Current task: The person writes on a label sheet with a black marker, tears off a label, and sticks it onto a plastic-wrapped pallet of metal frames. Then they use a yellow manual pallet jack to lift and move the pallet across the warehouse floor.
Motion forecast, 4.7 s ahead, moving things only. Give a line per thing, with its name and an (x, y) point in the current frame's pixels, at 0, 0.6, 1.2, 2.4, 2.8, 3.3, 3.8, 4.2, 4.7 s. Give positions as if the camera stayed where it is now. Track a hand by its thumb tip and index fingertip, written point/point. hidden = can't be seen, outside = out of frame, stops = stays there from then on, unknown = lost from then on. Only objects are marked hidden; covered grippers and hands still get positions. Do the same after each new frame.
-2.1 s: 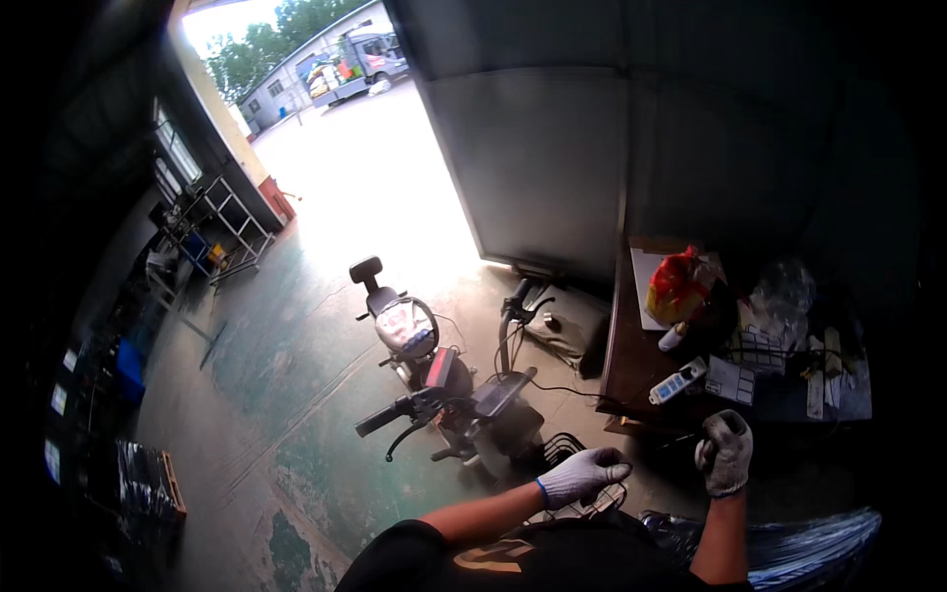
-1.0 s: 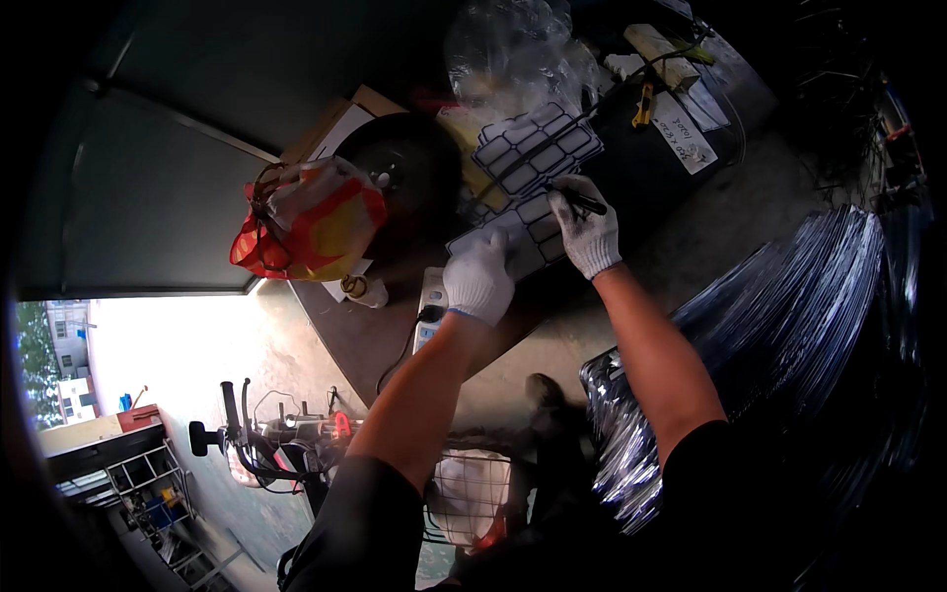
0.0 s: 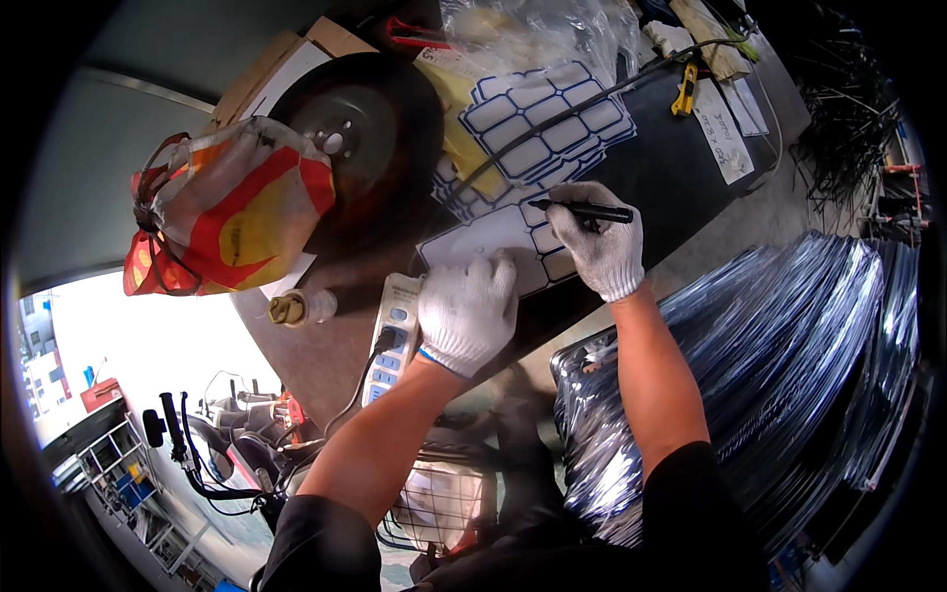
black marker: (587, 210) (588, 214) (587, 214) (599, 212) (599, 214) (602, 215) (607, 214) (600, 226) (597, 226)
right hand: (550, 210)/(554, 200) (552, 213)/(556, 204) (552, 211)/(557, 203) (566, 202)/(569, 197) (568, 205)/(570, 198) (572, 202)/(574, 196) (577, 200)/(578, 195) (564, 217)/(567, 212) (561, 219)/(564, 213)

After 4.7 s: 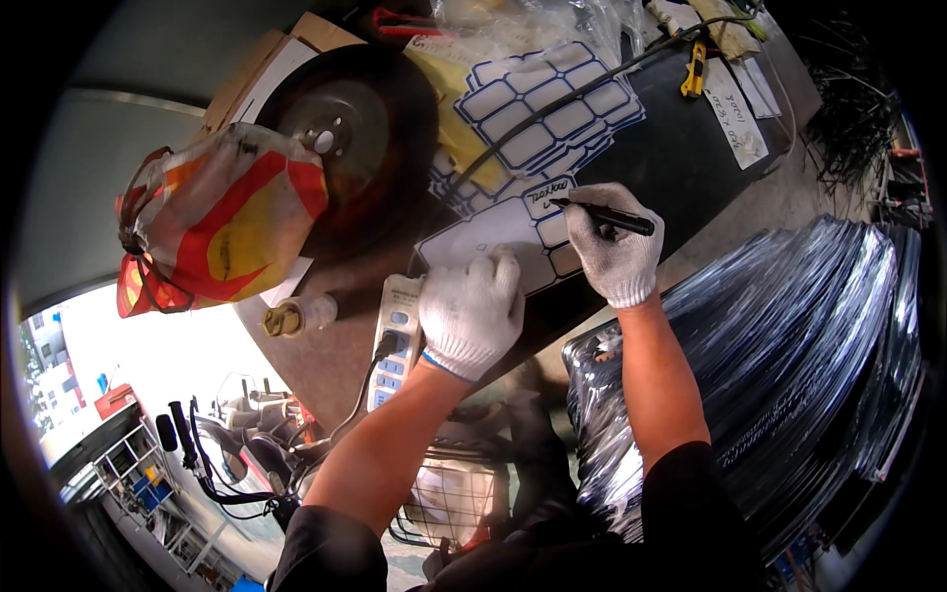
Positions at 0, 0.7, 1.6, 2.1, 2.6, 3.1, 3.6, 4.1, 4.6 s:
black marker: (608, 215) (609, 216) (618, 212) (646, 202) (611, 358) (571, 452) (541, 280) hidden hidden
partly used blue-bordered label sheet: (503, 243) (501, 242) (503, 242) (517, 241) (519, 288) (519, 288) (519, 288) (504, 248) (470, 497)
left hand: (508, 283)/(504, 252) (508, 283)/(503, 251) (508, 282)/(503, 252) (511, 279)/(507, 254) (470, 415)/(520, 332) (474, 495)/(533, 386) (396, 317)/(460, 317) (449, 420)/(447, 408) (424, 496)/(421, 469)
right hand: (570, 208)/(573, 201) (573, 206)/(577, 199) (586, 197)/(589, 195) (618, 187)/(616, 190) (567, 371)/(563, 361) (508, 493)/(505, 466) (510, 267)/(514, 278) (491, 219)/(478, 208) (509, 481)/(476, 440)

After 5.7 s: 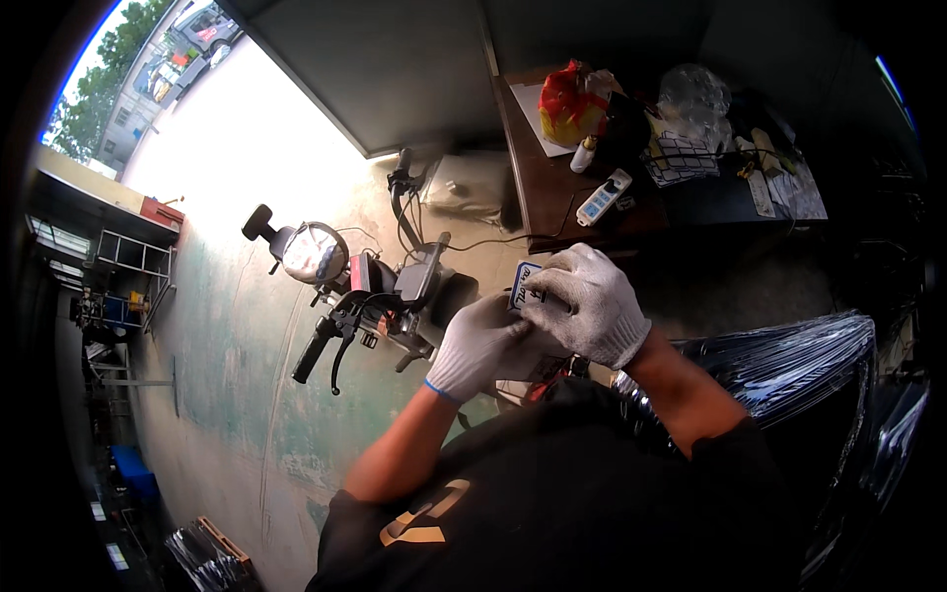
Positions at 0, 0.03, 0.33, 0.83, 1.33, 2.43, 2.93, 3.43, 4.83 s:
partly used blue-bordered label sheet: (536, 332) (535, 335) (541, 331) (553, 357) (552, 357) (549, 326) (597, 270) (655, 165) hidden
small handwritten label: (527, 284) (526, 281) (524, 283) (525, 293) (528, 291) (571, 263) (658, 263) (657, 181) (275, 571)
left hand: (528, 325)/(530, 305) (528, 326)/(530, 306) (534, 323)/(530, 302) (558, 327)/(550, 306) (557, 338)/(548, 316) (549, 313)/(545, 298) (620, 237)/(624, 232) (558, 246)/(550, 243) (288, 579)/(271, 580)
right hand: (537, 303)/(536, 280) (534, 305)/(534, 283) (543, 313)/(538, 293) (544, 311)/(543, 297) (551, 312)/(553, 305) (594, 259)/(598, 256) (684, 261)/(678, 255) (674, 180)/(669, 183) (279, 577)/(277, 574)

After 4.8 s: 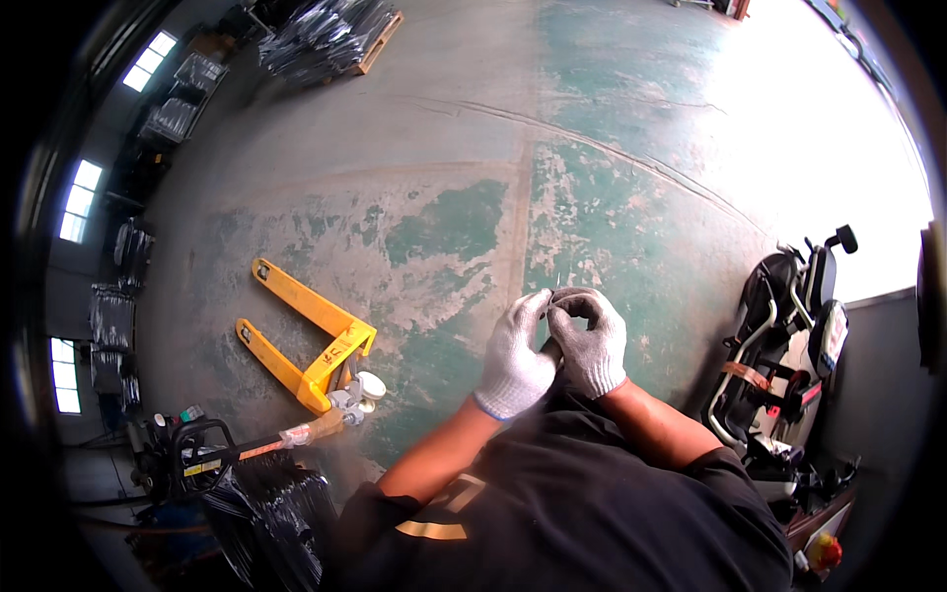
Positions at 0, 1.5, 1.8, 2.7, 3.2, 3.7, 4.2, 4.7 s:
small handwritten label: (558, 293) (291, 60) (288, 50) (289, 47) (296, 50) (289, 48) (312, 45) hidden
left hand: (556, 337)/(546, 295) (289, 158)/(290, 160) (262, 116)/(263, 117) (248, 114)/(249, 117) (242, 111)/(242, 114) (242, 100)/(243, 102) (258, 102)/(259, 106) (285, 118)/(287, 122)
right hand: (556, 312)/(558, 304) (291, 56)/(294, 59) (289, 48)/(291, 51) (287, 49)/(289, 47) (296, 54)/(296, 54) (288, 53)/(289, 52) (314, 48)/(319, 49) (258, 104)/(258, 106)

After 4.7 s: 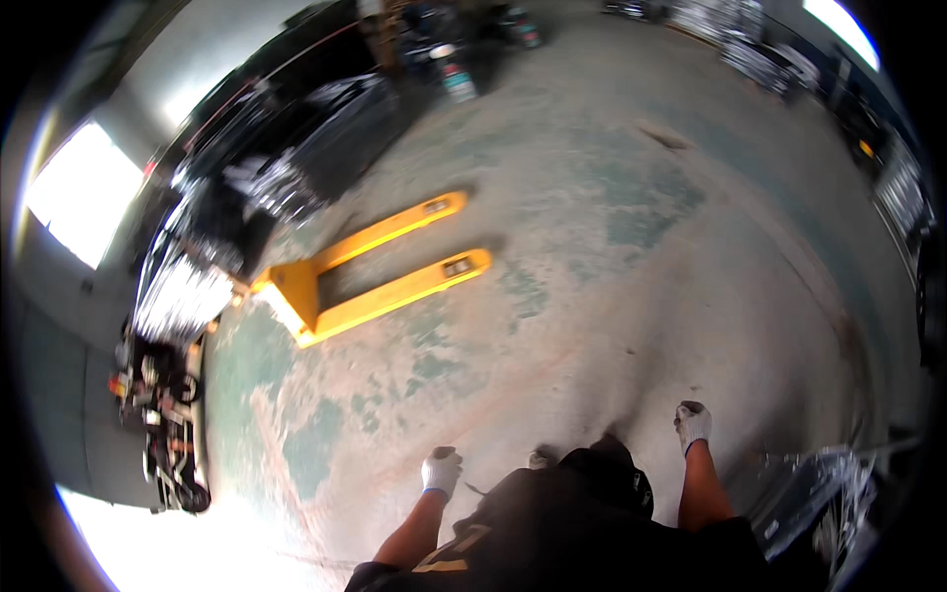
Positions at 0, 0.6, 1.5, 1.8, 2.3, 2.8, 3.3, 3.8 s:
yellow pallet jack: (326, 289) (326, 289) (326, 289) (180, 251) (170, 244) (181, 221) (209, 192) (256, 161)
left hand: (455, 452)/(455, 448) (336, 420)/(335, 416) (184, 370)/(186, 372) (160, 324)/(161, 323) (164, 230)/(161, 217) (172, 220)/(172, 216) (206, 174)/(206, 171) (254, 127)/(255, 124)
right hand: (679, 407)/(680, 402) (461, 307)/(470, 303) (168, 278)/(170, 260) (146, 265)/(154, 242) (163, 252)/(167, 242) (191, 213)/(188, 210) (219, 173)/(217, 172) (264, 131)/(265, 125)

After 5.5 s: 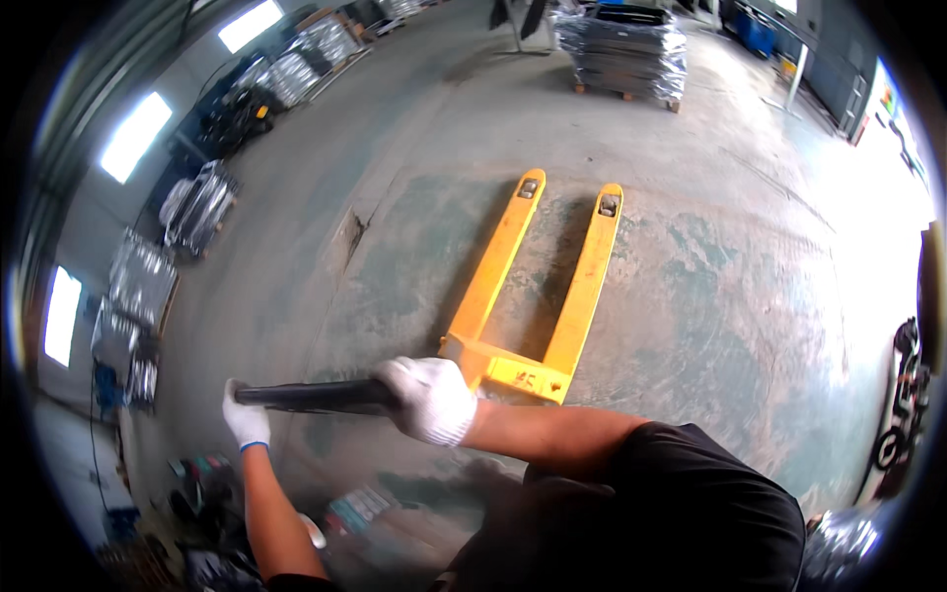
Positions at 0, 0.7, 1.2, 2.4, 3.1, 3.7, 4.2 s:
yellow pallet jack: (518, 340) (465, 222) (471, 174) (549, 81) (577, 58) (595, 57) (595, 67)
left hand: (246, 385)/(245, 384) (310, 230)/(306, 230) (343, 155)/(343, 155) (489, 58)/(491, 61) (544, 43)/(543, 42) (549, 90)/(552, 87) (564, 120)/(564, 124)
right hand: (388, 395)/(381, 376) (433, 201)/(433, 188) (429, 155)/(431, 148) (557, 73)/(559, 65) (622, 51)/(622, 49) (615, 96)/(616, 93) (613, 127)/(613, 124)

